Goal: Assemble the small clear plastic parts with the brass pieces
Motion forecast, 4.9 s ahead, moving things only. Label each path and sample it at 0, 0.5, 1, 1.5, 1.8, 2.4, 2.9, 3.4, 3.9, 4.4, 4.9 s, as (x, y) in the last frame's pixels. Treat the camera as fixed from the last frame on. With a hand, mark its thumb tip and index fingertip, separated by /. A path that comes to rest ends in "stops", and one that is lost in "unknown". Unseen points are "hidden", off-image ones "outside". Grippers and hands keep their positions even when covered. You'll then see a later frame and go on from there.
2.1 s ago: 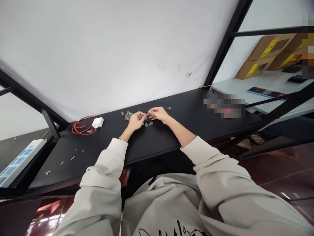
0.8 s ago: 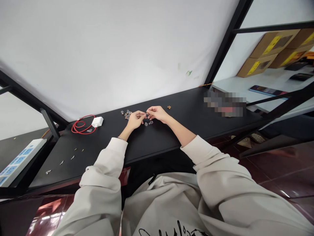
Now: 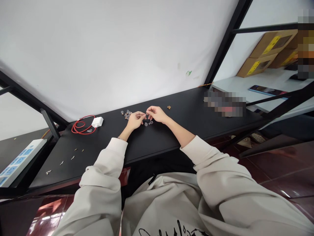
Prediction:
clear plastic part assembly: (146, 115) (146, 115) (145, 115) (143, 114) (143, 114) (142, 116) (143, 117) (143, 116) (143, 116) (143, 114) (140, 114)
left hand: (148, 115)/(145, 116) (147, 116)/(145, 116) (147, 114)/(145, 115) (148, 117)/(145, 109) (147, 117)/(146, 110) (147, 118)/(145, 112) (148, 119)/(146, 114) (149, 119)/(144, 116) (148, 118)/(144, 117) (148, 117)/(142, 114) (141, 114)/(140, 113)

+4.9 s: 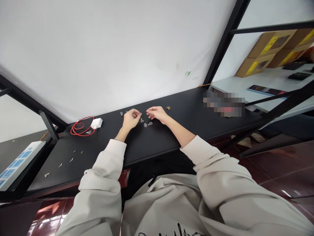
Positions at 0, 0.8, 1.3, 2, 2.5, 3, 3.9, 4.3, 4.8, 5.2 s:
clear plastic part assembly: (139, 115) (140, 118) (143, 117) (142, 118) (142, 118) (143, 117) (144, 116) stops
small brass piece: hidden hidden hidden hidden hidden (157, 107) (145, 114) (146, 113) hidden hidden
left hand: (141, 115)/(139, 114) (143, 120)/(142, 116) (145, 119)/(144, 116) (142, 120)/(142, 118) (143, 120)/(142, 118) (144, 118)/(143, 118) (145, 118)/(145, 116) stops
right hand: (145, 111)/(147, 112) (151, 115)/(150, 114) (147, 118)/(145, 117) (162, 109)/(162, 106) (167, 110)/(168, 105) (158, 109)/(157, 105) (144, 115)/(145, 113) (145, 113)/(145, 112) stops

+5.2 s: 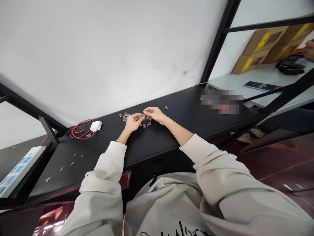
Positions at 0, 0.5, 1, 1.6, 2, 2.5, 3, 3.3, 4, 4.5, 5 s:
left hand: (145, 117)/(144, 116) (142, 114)/(143, 113) (143, 115)/(142, 113) (144, 116)/(142, 112) (144, 118)/(141, 113) (144, 118)/(139, 115) (144, 118)/(138, 116) (145, 118)/(138, 117) (146, 119)/(139, 119) (144, 116)/(137, 119) (143, 117)/(142, 117)
right hand: (143, 112)/(144, 113) (145, 114)/(145, 113) (145, 115)/(144, 114) (143, 118)/(143, 115) (143, 117)/(143, 115) (143, 117)/(143, 116) (143, 117)/(143, 116) (143, 117)/(143, 117) (143, 116)/(144, 120) (142, 115)/(141, 117) (142, 115)/(141, 115)

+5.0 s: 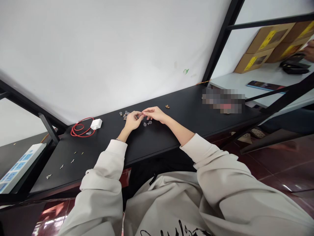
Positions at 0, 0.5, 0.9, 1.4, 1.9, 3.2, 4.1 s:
right hand: (143, 113)/(142, 114) (145, 113)/(145, 113) (145, 113)/(144, 113) (145, 113)/(145, 113) (145, 114)/(144, 114) (145, 115)/(144, 115) (145, 127)/(143, 121)

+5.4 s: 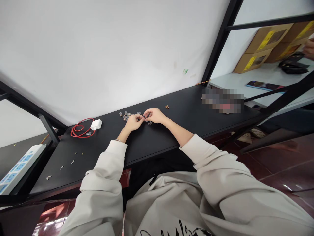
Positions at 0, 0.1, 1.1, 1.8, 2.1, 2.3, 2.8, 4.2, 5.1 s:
small brass piece: hidden hidden hidden hidden hidden hidden (160, 106) (144, 118) (144, 117)
right hand: (145, 121)/(144, 116) (145, 121)/(144, 117) (158, 111)/(159, 103) (162, 112)/(159, 107) (162, 111)/(159, 108) (163, 110)/(159, 107) (163, 108)/(159, 106) (142, 120)/(146, 118) (143, 118)/(143, 116)

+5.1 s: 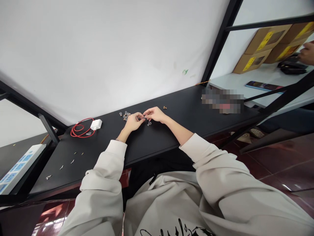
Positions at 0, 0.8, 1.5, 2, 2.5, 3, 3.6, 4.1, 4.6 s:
small clear plastic part: (149, 123) (149, 123) (149, 123) (149, 123) (149, 123) (149, 123) (146, 124) (147, 123) (145, 116)
left hand: (145, 120)/(143, 118) (144, 119)/(143, 118) (144, 118)/(143, 117) (144, 118)/(143, 117) (145, 118)/(143, 116) (141, 117)/(140, 117) (139, 118)/(138, 116) (140, 119)/(140, 116) (143, 119)/(142, 116)
right hand: (143, 118)/(143, 116) (144, 119)/(143, 116) (143, 118)/(145, 117) (143, 118)/(146, 117) (144, 116)/(146, 115) (143, 125)/(144, 114) (144, 129)/(143, 125) (147, 127)/(145, 124) (146, 117)/(144, 116)

